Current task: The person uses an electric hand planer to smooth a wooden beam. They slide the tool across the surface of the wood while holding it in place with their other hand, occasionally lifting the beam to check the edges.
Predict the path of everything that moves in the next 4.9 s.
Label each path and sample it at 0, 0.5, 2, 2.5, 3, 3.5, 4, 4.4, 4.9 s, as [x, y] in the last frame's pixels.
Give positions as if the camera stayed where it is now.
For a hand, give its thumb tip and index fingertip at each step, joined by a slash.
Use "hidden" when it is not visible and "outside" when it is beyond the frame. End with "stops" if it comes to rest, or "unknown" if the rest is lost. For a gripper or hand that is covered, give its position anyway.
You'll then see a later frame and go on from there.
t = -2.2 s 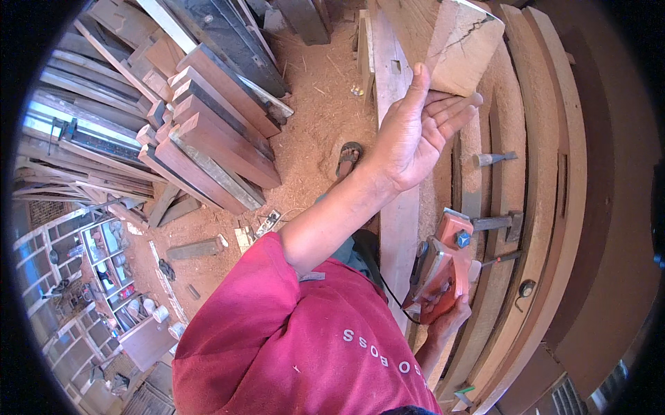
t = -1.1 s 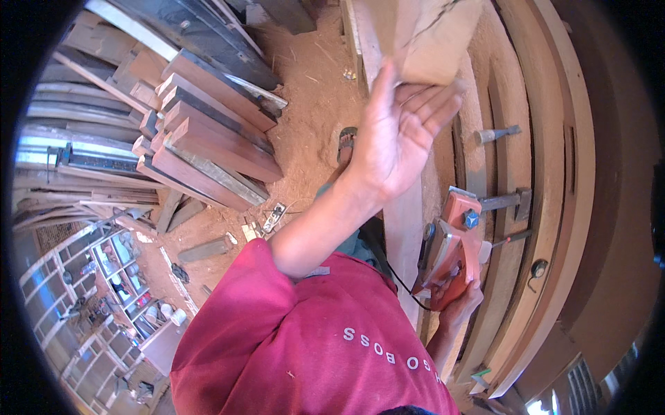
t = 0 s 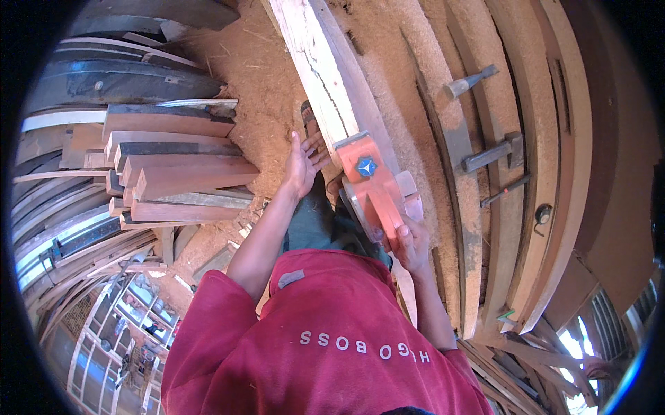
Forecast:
orange electric hand planer: [376, 195] [338, 102] outside outside [337, 107] [362, 175] [315, 48] outside outside
cracked wooden beam: [315, 62] [305, 36] [320, 51] [321, 54] [314, 45] [318, 58] [302, 18] [326, 86] [316, 51]
left hand: [294, 132]/[322, 136] [292, 132]/[325, 136] [299, 131]/[330, 141] [296, 131]/[330, 143] [290, 121]/[325, 130] [288, 118]/[325, 131] [296, 122]/[328, 135] [326, 127]/[324, 119] [331, 128]/[325, 114]
right hand: [401, 224]/[385, 228] [361, 112]/[355, 107] outside outside [358, 122]/[353, 125] [382, 207]/[374, 218] [331, 48]/[331, 75] outside outside

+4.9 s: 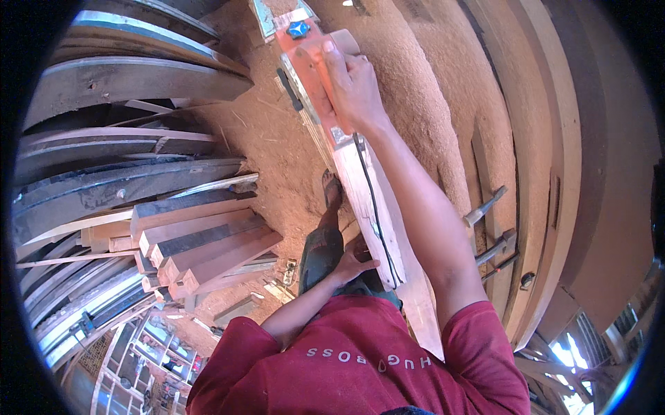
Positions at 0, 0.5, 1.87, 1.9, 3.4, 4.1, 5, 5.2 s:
orange electric hand planer: [317, 71] [296, 32] [488, 340] [486, 335] [490, 337] stops
cracked wooden beam: [356, 174] [346, 150] [341, 181] [327, 185] [421, 383] [435, 384] [444, 383] [435, 379]
left hand: [380, 263]/[366, 235] [379, 264]/[369, 234] [353, 249]/[343, 240] [359, 250]/[347, 242] [386, 398]/[372, 374] [402, 399]/[385, 369] [405, 400]/[392, 374] [397, 396]/[392, 372]
right hand: [327, 46]/[331, 76] outside [512, 357]/[500, 350] [512, 356]/[500, 349] [513, 353]/[501, 344] [513, 356]/[500, 346] stops

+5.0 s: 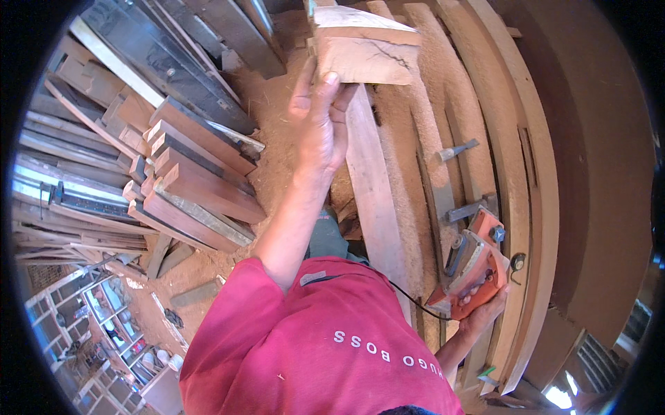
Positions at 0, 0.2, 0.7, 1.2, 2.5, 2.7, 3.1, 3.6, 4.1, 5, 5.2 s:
orange electric hand planer: [473, 267] [474, 266] [472, 267] [474, 268] [466, 264] [443, 250] [391, 213] [383, 225] [371, 146] [374, 166] [364, 116]
cracked wooden beam: [364, 44] [355, 43] [349, 42] [352, 42] [377, 90] [352, 119] [347, 135] [346, 137] [338, 117] [344, 124] [339, 96]
left hand: [329, 77]/[321, 54] [322, 80]/[323, 63] [309, 78]/[314, 65] [314, 78]/[316, 64] [329, 119]/[346, 109] [339, 164]/[341, 165] [329, 174]/[338, 175] [334, 182]/[336, 175] [335, 184]/[335, 176] [335, 183]/[335, 176] [339, 192]/[336, 177]
right hand: [511, 285]/[489, 278] [508, 286]/[486, 281] [503, 285]/[481, 282] [504, 285]/[480, 284] [489, 276]/[471, 275] [463, 263]/[445, 269] [405, 230]/[394, 232] [390, 247]/[385, 251] [380, 143]/[375, 147] [380, 179]/[375, 190] [370, 122]/[367, 132]

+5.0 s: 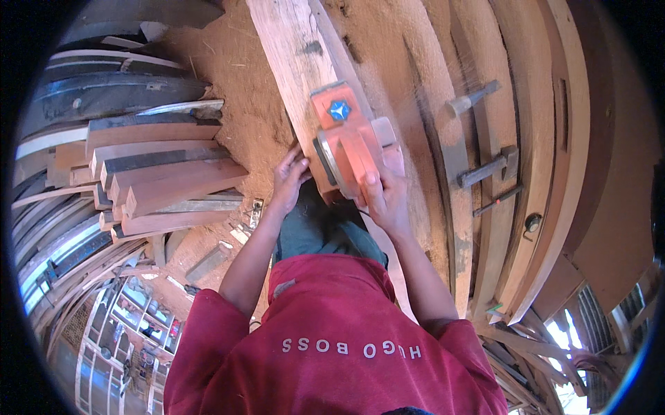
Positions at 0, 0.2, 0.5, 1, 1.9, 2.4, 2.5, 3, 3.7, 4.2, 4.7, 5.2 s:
orange electric hand planer: [353, 147] [325, 75] outside outside [340, 122] [415, 255] [424, 257] [428, 249] stops
cracked wooden beam: [301, 73] [288, 34] [304, 99] [302, 47] [292, 49] [307, 85] [308, 90] [232, 97] [289, 107] [304, 159] [305, 170] [315, 168]
left hand: [305, 160]/[304, 145] [314, 170]/[306, 147] [314, 173]/[297, 136] [315, 177]/[304, 143] [285, 138]/[299, 127] [318, 169]/[325, 159] [309, 179]/[321, 162] [155, 283]/[204, 157] [172, 297]/[219, 146] [191, 300]/[244, 153] [194, 308]/[252, 151] [192, 303]/[243, 151]
right hand: [364, 174]/[360, 178] [335, 91]/[334, 97] outside/[298, 4] unknown

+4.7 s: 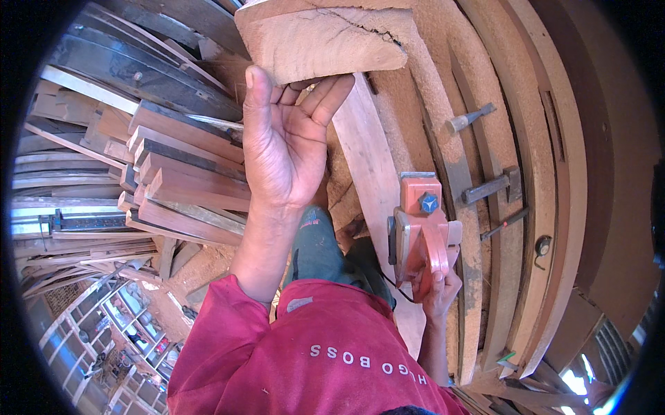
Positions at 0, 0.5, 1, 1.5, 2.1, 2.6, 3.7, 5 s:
orange electric hand planer: [424, 234] [425, 235] [422, 236] [423, 235] [357, 171] [333, 131] outside [344, 161]
cracked wooden beam: [324, 34] [328, 34] [339, 34] [329, 89] [336, 82] [333, 73] [330, 79] [338, 81]
left hand: [241, 73]/[299, 50] [241, 73]/[294, 48] [243, 71]/[299, 46] [315, 152]/[326, 153] [289, 139]/[322, 144] [291, 127]/[325, 136] [332, 145]/[332, 139] [301, 184]/[322, 197]
right hand: [441, 274]/[425, 279] [442, 272]/[427, 277] [442, 271]/[427, 280] [442, 271]/[426, 276] [363, 194]/[364, 197] [331, 156]/[339, 161] outside [350, 179]/[355, 177]

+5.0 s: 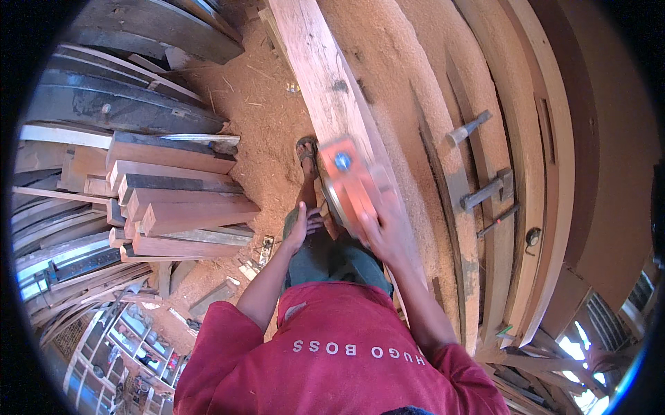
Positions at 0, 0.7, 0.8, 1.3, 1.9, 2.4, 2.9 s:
orange electric hand planer: [355, 192] [383, 235] [381, 231] [349, 118] outside outside [436, 261]
cracked wooden beam: [327, 88] [329, 106] [328, 106] [315, 71] [321, 102] [315, 87] [309, 89]
left hand: [302, 202]/[322, 209] [299, 166]/[330, 173] [299, 168]/[330, 175] [325, 177]/[330, 175] [339, 192]/[337, 175] [333, 193]/[333, 180] [255, 148]/[257, 153]
right hand: [365, 213]/[366, 205] [389, 264]/[389, 260] [388, 261]/[387, 257] [356, 132]/[358, 138] outside outside [433, 274]/[437, 270]

